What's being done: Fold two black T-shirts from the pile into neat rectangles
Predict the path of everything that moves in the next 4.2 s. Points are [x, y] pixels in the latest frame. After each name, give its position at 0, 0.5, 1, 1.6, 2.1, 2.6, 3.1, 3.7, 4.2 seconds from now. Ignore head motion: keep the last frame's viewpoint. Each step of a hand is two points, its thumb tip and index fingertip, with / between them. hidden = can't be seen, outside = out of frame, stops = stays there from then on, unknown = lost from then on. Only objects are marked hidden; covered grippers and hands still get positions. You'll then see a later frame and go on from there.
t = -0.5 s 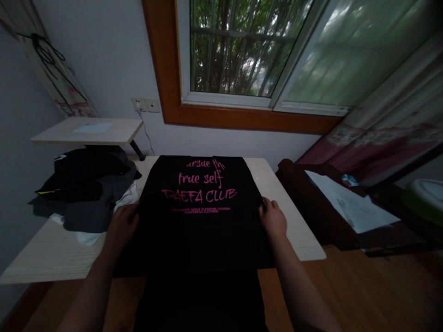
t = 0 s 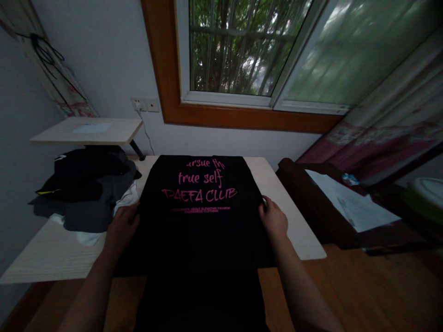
left hand: [138, 215]/[138, 203] [138, 216]/[141, 206] [148, 218]/[155, 208] [181, 219]/[183, 205] [161, 217]/[161, 204] [185, 201]/[184, 189] [180, 197]/[179, 187] [176, 198]/[176, 189] [158, 205]/[159, 196]
right hand: [262, 205]/[264, 197] [262, 205]/[264, 200] [252, 206]/[252, 196] [217, 216]/[218, 203] [253, 210]/[252, 202] [223, 201]/[222, 190] [227, 199]/[225, 191] [235, 199]/[233, 191] [259, 201]/[260, 194]

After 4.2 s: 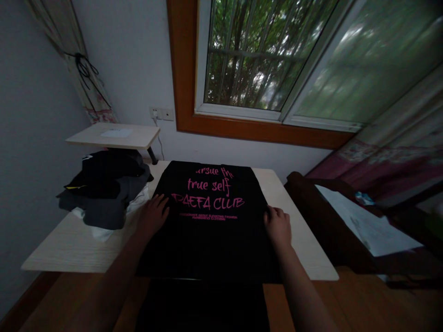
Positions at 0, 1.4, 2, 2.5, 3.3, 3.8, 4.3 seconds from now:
black T-shirt with pink lettering: [208, 211] [211, 214] [210, 215] [194, 213] stops
left hand: [167, 208]/[169, 199] [156, 221]/[155, 203] [156, 210]/[156, 198] [158, 208]/[161, 201] [158, 208]/[161, 201] [158, 210]/[162, 204] [158, 207]/[159, 200]
right hand: [267, 213]/[268, 206] [272, 228]/[273, 216] [270, 225]/[270, 212] [219, 194]/[218, 179] [229, 198]/[236, 188] [231, 203]/[231, 194] [235, 210]/[234, 201]

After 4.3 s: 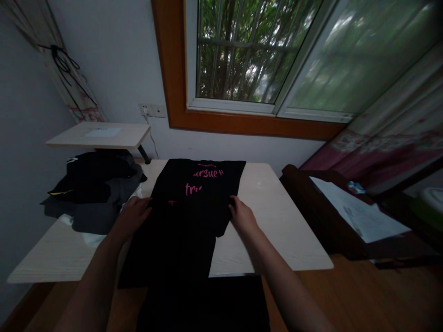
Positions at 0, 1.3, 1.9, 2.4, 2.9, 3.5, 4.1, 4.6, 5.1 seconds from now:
black T-shirt with pink lettering: [187, 214] [186, 211] [186, 210] [177, 212] [179, 213] [186, 213] [209, 218] stops
left hand: [152, 208]/[154, 200] [206, 243]/[208, 240] [207, 231]/[204, 229] [134, 224]/[128, 240] [157, 209]/[152, 199] [166, 213]/[164, 198] [186, 235]/[187, 221] [175, 199]/[177, 192] [181, 201]/[183, 199]
right hand: [231, 206]/[231, 198] [235, 178]/[231, 171] [238, 170]/[237, 163] [187, 177]/[182, 169] [208, 194]/[215, 184] [213, 210]/[214, 200] [243, 236]/[235, 222] [232, 202]/[231, 193] [239, 220]/[238, 213]

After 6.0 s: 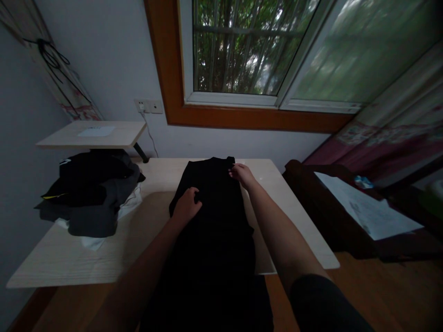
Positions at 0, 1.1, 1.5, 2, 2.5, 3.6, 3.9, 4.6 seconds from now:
left hand: [198, 202]/[199, 192] [197, 197]/[198, 194] [202, 195]/[200, 194] [188, 195]/[184, 197] [176, 203]/[174, 203] [197, 185]/[205, 172] [191, 189]/[194, 178] [189, 195]/[188, 190]
right hand: [230, 168]/[231, 167] [235, 168]/[231, 165] [235, 165]/[232, 161] [204, 152]/[200, 150] [194, 166]/[190, 163] [216, 178]/[211, 162] [215, 173]/[209, 169] [207, 151]/[207, 146]

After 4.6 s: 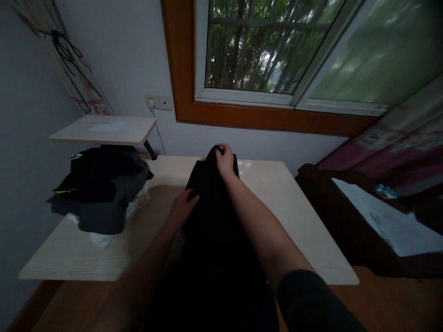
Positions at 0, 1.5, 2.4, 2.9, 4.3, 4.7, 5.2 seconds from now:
left hand: [198, 196]/[196, 191] [186, 194]/[186, 186] [191, 178]/[188, 172] [188, 176]/[183, 171] [185, 184]/[191, 178] [191, 184]/[192, 181] [184, 185]/[185, 178]
right hand: [217, 150]/[218, 145] [232, 184]/[228, 179] [237, 179]/[234, 178] [235, 185]/[231, 182] [194, 232]/[187, 231] [192, 242]/[185, 244] [180, 244]/[171, 247]

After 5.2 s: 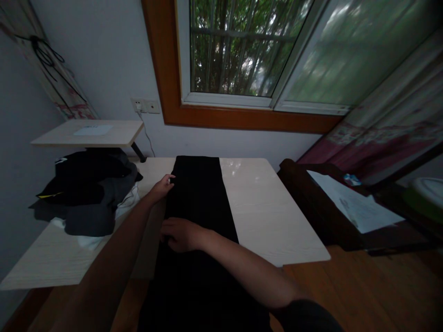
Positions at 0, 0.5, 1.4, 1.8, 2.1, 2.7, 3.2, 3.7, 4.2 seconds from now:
black T-shirt with pink lettering: [199, 211] [199, 214] [198, 212] [198, 212] [198, 212] [198, 206] [199, 202] stops
left hand: [174, 185]/[175, 178] [175, 187]/[169, 177] [172, 186]/[178, 176] [174, 186]/[177, 179] [176, 183]/[179, 175] [178, 175]/[179, 167] [177, 183]/[177, 172] [167, 212]/[175, 209] [161, 232]/[170, 231]
right hand: [170, 240]/[162, 243] [200, 204]/[191, 202] [222, 200]/[220, 193] [223, 194]/[223, 186] [223, 187]/[222, 179] [219, 176]/[216, 170] [219, 182]/[218, 174] [224, 210]/[222, 199] [230, 221]/[225, 209]

